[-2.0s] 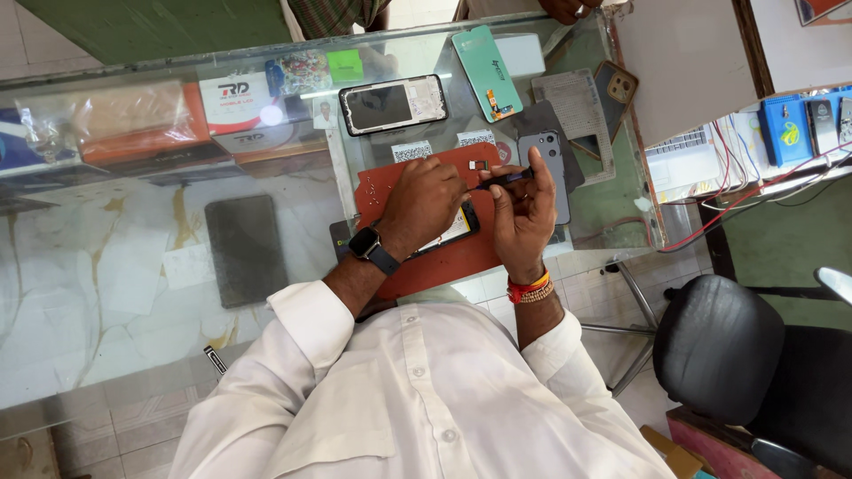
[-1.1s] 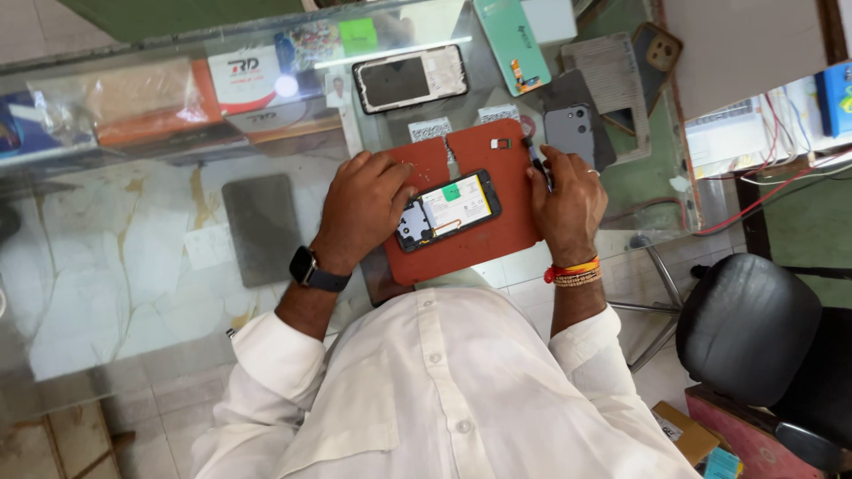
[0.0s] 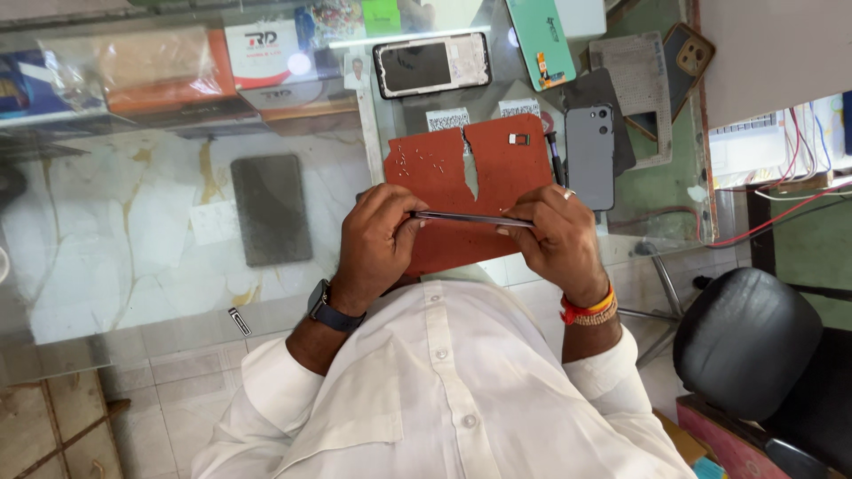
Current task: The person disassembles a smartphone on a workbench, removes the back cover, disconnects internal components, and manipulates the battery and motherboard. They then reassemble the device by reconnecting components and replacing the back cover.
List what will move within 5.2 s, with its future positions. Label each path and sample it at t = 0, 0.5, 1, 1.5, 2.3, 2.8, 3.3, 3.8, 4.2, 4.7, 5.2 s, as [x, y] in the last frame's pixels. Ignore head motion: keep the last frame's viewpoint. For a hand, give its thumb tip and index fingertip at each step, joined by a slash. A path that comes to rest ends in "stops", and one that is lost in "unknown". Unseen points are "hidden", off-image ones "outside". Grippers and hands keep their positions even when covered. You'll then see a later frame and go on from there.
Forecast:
black smartphone with back cover removed: [469, 218] [472, 172] [448, 207] [451, 168] [392, 185] [402, 184] [406, 187] [410, 188] [413, 188] [419, 189] [439, 199]
left hand: [422, 216]/[420, 209] [448, 193]/[432, 143] [447, 201]/[465, 179] [370, 150]/[419, 139] [403, 185]/[370, 153] [418, 185]/[386, 157] [426, 190]/[392, 157] [434, 191]/[396, 154] [439, 191]/[399, 154] [433, 185]/[405, 148] [461, 213]/[425, 151]
right hand: [504, 222]/[513, 219] [475, 205]/[498, 199] [482, 211]/[486, 183] [476, 199]/[492, 197] [444, 230]/[434, 218] [451, 233]/[442, 228] [454, 235]/[446, 228] [455, 234]/[449, 230] [456, 234]/[451, 226] [456, 224]/[453, 221] [473, 198]/[473, 169]

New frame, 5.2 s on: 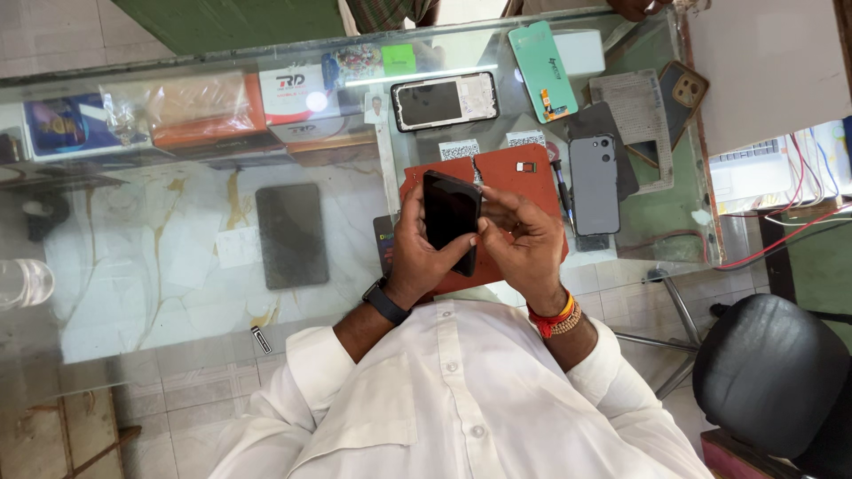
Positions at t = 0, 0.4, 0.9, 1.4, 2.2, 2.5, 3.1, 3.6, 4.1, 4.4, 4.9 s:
black smartphone with back cover removed: [451, 222] [458, 223] [464, 226] [469, 239] [475, 249] [476, 253] [471, 255] [471, 253] [473, 257] [473, 255] [477, 262]
left hand: [472, 236]/[438, 179] [482, 239]/[448, 179] [482, 250]/[452, 182] [483, 258]/[467, 197] [483, 263]/[476, 209] [479, 262]/[479, 213] [462, 259]/[477, 218] [457, 255]/[478, 216] [467, 265]/[481, 220] [460, 262]/[477, 222] [469, 269]/[485, 232]
right hand: [484, 221]/[483, 194] [488, 217]/[486, 203] [507, 223]/[504, 213] [512, 247]/[512, 238] [516, 265]/[516, 254] [516, 274]/[512, 258] [506, 273]/[507, 266] [506, 267]/[503, 254] [504, 258]/[513, 267] [506, 256]/[508, 243] [505, 257]/[506, 254]

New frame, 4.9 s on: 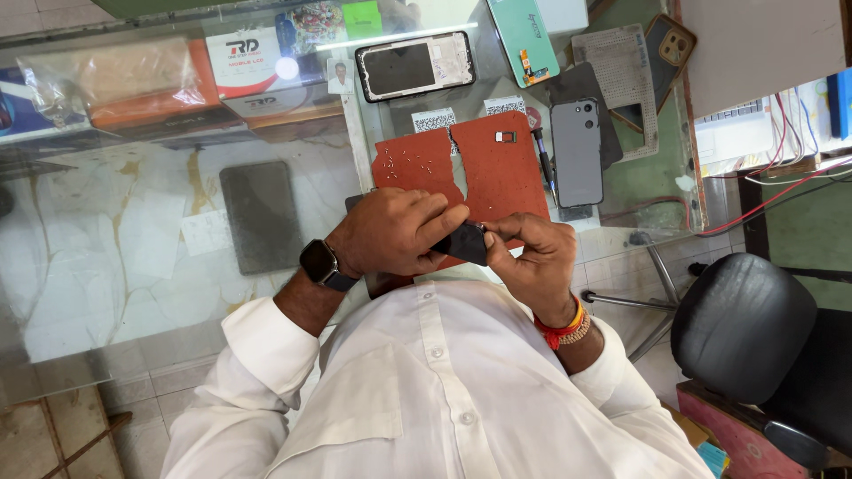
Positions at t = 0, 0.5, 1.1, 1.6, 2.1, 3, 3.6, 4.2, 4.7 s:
black smartphone with back cover removed: [457, 241] [454, 242] [440, 200] [412, 210] [414, 211] [410, 220] [411, 218] [405, 209] [411, 210]
left hand: [448, 248]/[463, 210] [439, 229]/[460, 213] [402, 171]/[379, 139] [395, 177]/[372, 165] [391, 174]/[373, 165] [416, 197]/[379, 172] [417, 190]/[381, 166] [401, 176]/[371, 157] [426, 188]/[390, 160]
right hand: [485, 234]/[486, 230] [489, 239]/[481, 230] [503, 234]/[499, 221] [471, 254]/[463, 241] [470, 247]/[468, 239] [467, 266]/[460, 257] [466, 264]/[459, 258] [460, 256]/[455, 248] [458, 260]/[453, 252]

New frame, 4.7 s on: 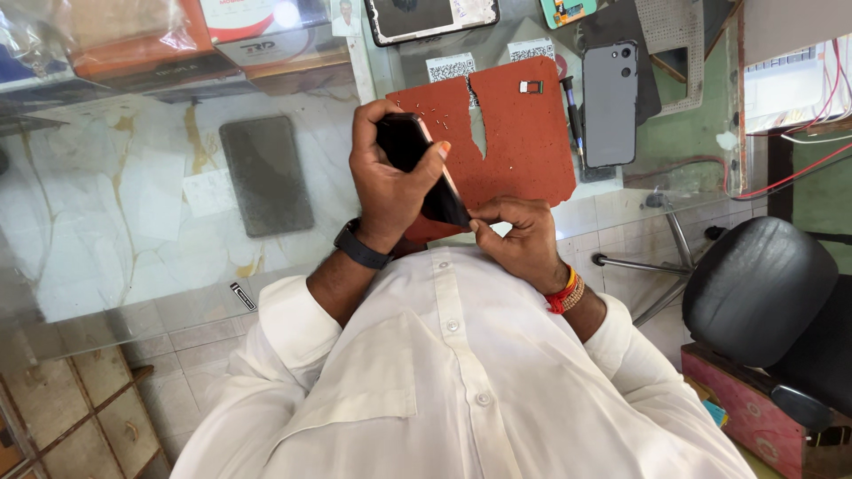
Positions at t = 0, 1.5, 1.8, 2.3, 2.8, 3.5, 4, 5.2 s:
black smartphone with back cover removed: [425, 170] [423, 128] [426, 129] [432, 128] [427, 136] [427, 152] [452, 172] [426, 151]
left hand: [441, 146]/[402, 113] [373, 82]/outside [382, 80]/[419, 3] [412, 86]/[386, 65] [415, 98]/[380, 73] [454, 130]/[407, 84] [475, 148]/[439, 103] [455, 129]/[407, 87]
right hand: [474, 224]/[468, 216] [448, 205]/[458, 185] [446, 212]/[445, 197] [488, 183]/[486, 159] [481, 190]/[475, 176] [473, 209]/[464, 200] [476, 195]/[471, 195] [473, 206]/[465, 194]

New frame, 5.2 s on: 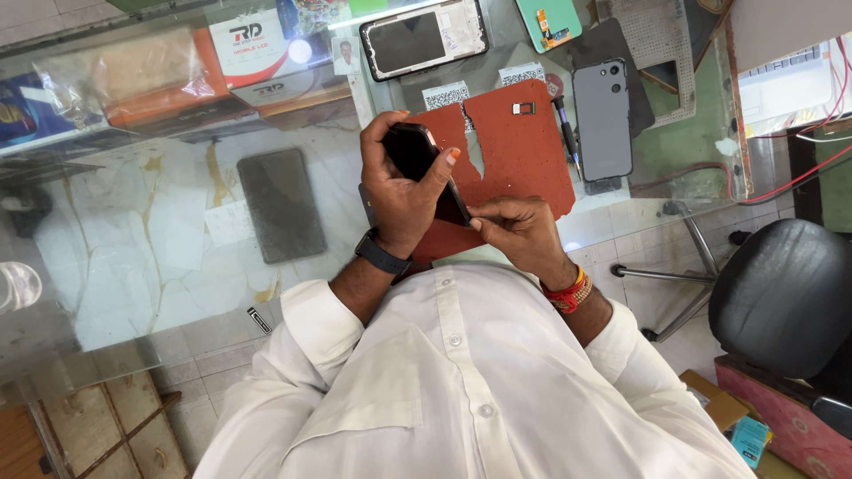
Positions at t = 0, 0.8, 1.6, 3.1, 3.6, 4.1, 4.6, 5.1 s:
black smartphone with back cover removed: [427, 174] [434, 177] [487, 192] [476, 208] [463, 225] [461, 228] [458, 231] [461, 236]
left hand: [452, 153]/[404, 117] [463, 160]/[415, 120] [458, 173]/[465, 146] [433, 221]/[447, 204] [426, 244]/[436, 231] [423, 250]/[438, 230] [420, 248]/[435, 225] [427, 238]/[430, 242]
right hand: [476, 224]/[469, 213] [479, 224]/[471, 215] [474, 212]/[493, 151] [454, 231]/[486, 163] [446, 247]/[466, 178] [451, 246]/[466, 180] [451, 244]/[456, 183] [446, 264]/[445, 193]

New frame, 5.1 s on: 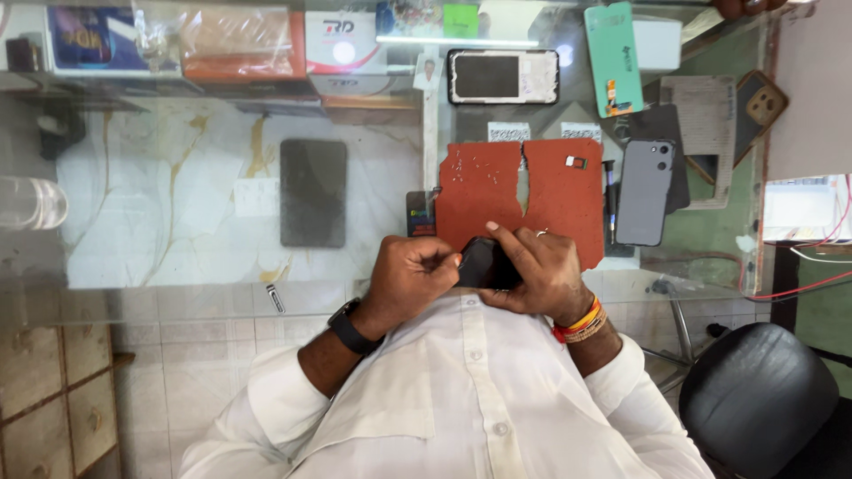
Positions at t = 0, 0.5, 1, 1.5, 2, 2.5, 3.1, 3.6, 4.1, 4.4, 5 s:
black smartphone with back cover removed: [491, 265] [469, 265] [462, 272] [488, 264] [490, 283] [487, 287] [482, 293] [504, 268] [511, 271] [506, 272] [499, 266]
left hand: [457, 258]/[458, 263] [433, 257]/[443, 242] [427, 256]/[440, 240] [457, 252]/[471, 230] [455, 269]/[467, 265] [447, 279]/[453, 277] [443, 286]/[453, 286] [450, 285]/[464, 278] [459, 284]/[469, 277] [468, 271]/[484, 262] [487, 238]/[505, 233]
right hand: [470, 288]/[489, 221] [469, 286]/[474, 224] [461, 292]/[471, 227] [484, 282]/[484, 224] [506, 293]/[475, 246] [503, 299]/[463, 255] [502, 303]/[456, 260] [501, 259]/[483, 234] [505, 251]/[490, 241] [504, 249]/[495, 237] [501, 247]/[509, 247]

